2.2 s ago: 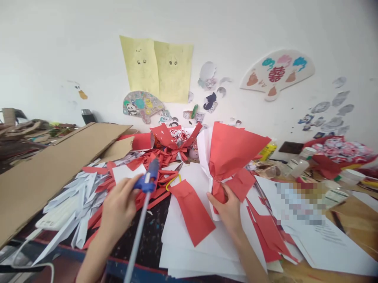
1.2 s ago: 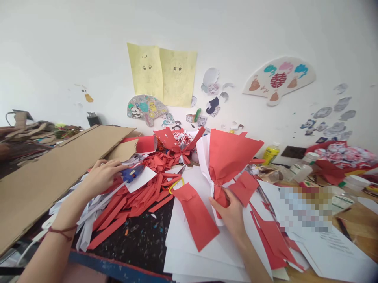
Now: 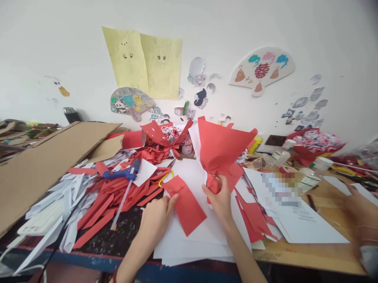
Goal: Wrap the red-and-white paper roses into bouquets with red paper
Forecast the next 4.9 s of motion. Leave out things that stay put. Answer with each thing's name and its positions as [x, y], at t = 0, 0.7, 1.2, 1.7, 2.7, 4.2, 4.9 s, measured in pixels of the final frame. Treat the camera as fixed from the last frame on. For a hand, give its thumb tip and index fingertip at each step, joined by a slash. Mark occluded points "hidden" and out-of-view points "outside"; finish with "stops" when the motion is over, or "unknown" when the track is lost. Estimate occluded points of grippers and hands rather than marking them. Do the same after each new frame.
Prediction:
red-and-white paper rose bouquet: [217, 153] [206, 146] [200, 144] [197, 144] [188, 144] [181, 146] [191, 149]
pleated red paper sheet: [185, 204] [182, 157] [190, 158] [184, 151] [177, 156] [165, 157] [178, 157]
left hand: [173, 196]/[166, 209] [184, 171]/[183, 167] [191, 163]/[188, 158] [200, 167]/[193, 157] [197, 163]/[194, 157] [193, 166]/[190, 161] [198, 169]/[192, 161]
right hand: [205, 184]/[213, 175] [203, 176]/[211, 166] [193, 169]/[202, 162] [193, 174]/[199, 164] [186, 183]/[195, 164] unknown

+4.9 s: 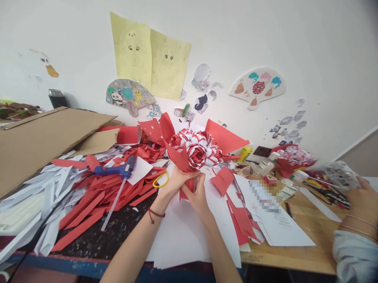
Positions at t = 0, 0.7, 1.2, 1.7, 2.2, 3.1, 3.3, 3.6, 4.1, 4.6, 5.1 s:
red-and-white paper rose bouquet: [194, 152] [199, 148] [201, 146] [201, 142] [204, 143] [206, 147] stops
pleated red paper sheet: [179, 159] [187, 175] [188, 176] [187, 172] [188, 170] [189, 174] stops
left hand: [199, 172]/[193, 164] [194, 172]/[194, 160] [196, 173]/[196, 160] [192, 165]/[193, 155] [190, 164]/[191, 153] [189, 164]/[190, 155] [190, 164]/[190, 154] [187, 163]/[189, 154] [189, 164]/[190, 154] stops
right hand: [184, 183]/[193, 177] [190, 180]/[196, 174] [191, 180]/[197, 174] [191, 174]/[196, 169] [194, 166]/[195, 164] [196, 168]/[199, 159] [196, 168]/[200, 159] [196, 169]/[199, 159] [195, 168]/[199, 159] [194, 168]/[199, 159] [192, 169]/[199, 160]

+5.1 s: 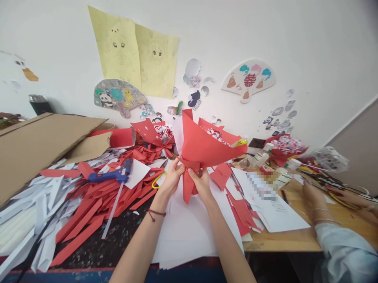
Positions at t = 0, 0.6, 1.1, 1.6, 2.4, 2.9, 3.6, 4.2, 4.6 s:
red-and-white paper rose bouquet: [201, 146] [199, 146] [184, 150] [186, 152] [188, 149] [192, 144] [197, 141] [197, 138] [200, 140]
pleated red paper sheet: [189, 175] [190, 170] [177, 167] [172, 169] [177, 163] [181, 172] [182, 172] [183, 172] [189, 173]
left hand: [188, 164]/[188, 154] [187, 161]/[185, 153] [193, 168]/[191, 160] [191, 171]/[186, 157] [191, 170]/[189, 161] [188, 166]/[190, 161] [186, 164]/[190, 160] [184, 160]/[190, 159] [189, 165]/[191, 156]
right hand: [190, 168]/[196, 158] [198, 165]/[201, 165] [186, 173]/[193, 167] [181, 180]/[190, 164] [184, 175]/[191, 167] [188, 173]/[192, 167] [190, 172]/[192, 167] [192, 171]/[193, 166] [196, 169]/[196, 166]

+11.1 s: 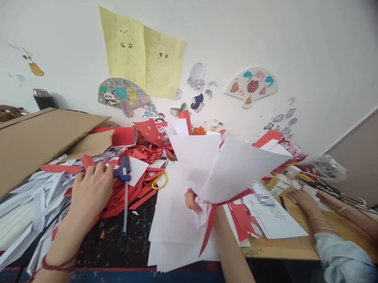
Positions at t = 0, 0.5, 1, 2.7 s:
red-and-white paper rose bouquet: [221, 169] [213, 152] [201, 147] [175, 144]
pleated red paper sheet: [211, 222] [195, 180] [191, 161] [182, 172]
pleated red paper sheet: hidden [223, 179] [223, 179] [213, 164]
left hand: [114, 175]/[115, 169] [194, 190]/[189, 173] [202, 170]/[197, 165] [191, 163]/[188, 157]
right hand: [207, 187]/[186, 193] [200, 176]/[188, 176] [203, 169]/[196, 159] [216, 163]/[219, 166]

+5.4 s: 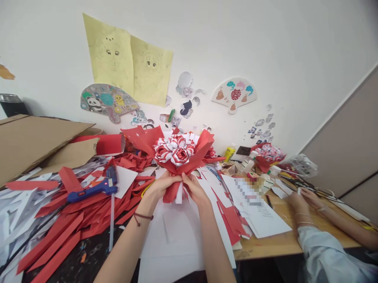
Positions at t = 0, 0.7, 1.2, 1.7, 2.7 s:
red-and-white paper rose bouquet: [178, 153] [177, 152] [187, 160] [186, 165] [183, 181]
pleated red paper sheet: [169, 173] [169, 172] [174, 175] [175, 180] [178, 194]
pleated red paper sheet: [196, 160] [194, 161] [201, 169] [195, 166] [190, 165]
left hand: [186, 178]/[185, 168] [181, 176]/[180, 170] [185, 180]/[181, 178] unknown
right hand: [183, 173]/[177, 170] [184, 173]/[198, 159] [199, 176]/[214, 165] [193, 179]/[208, 165] [185, 181]/[200, 163]

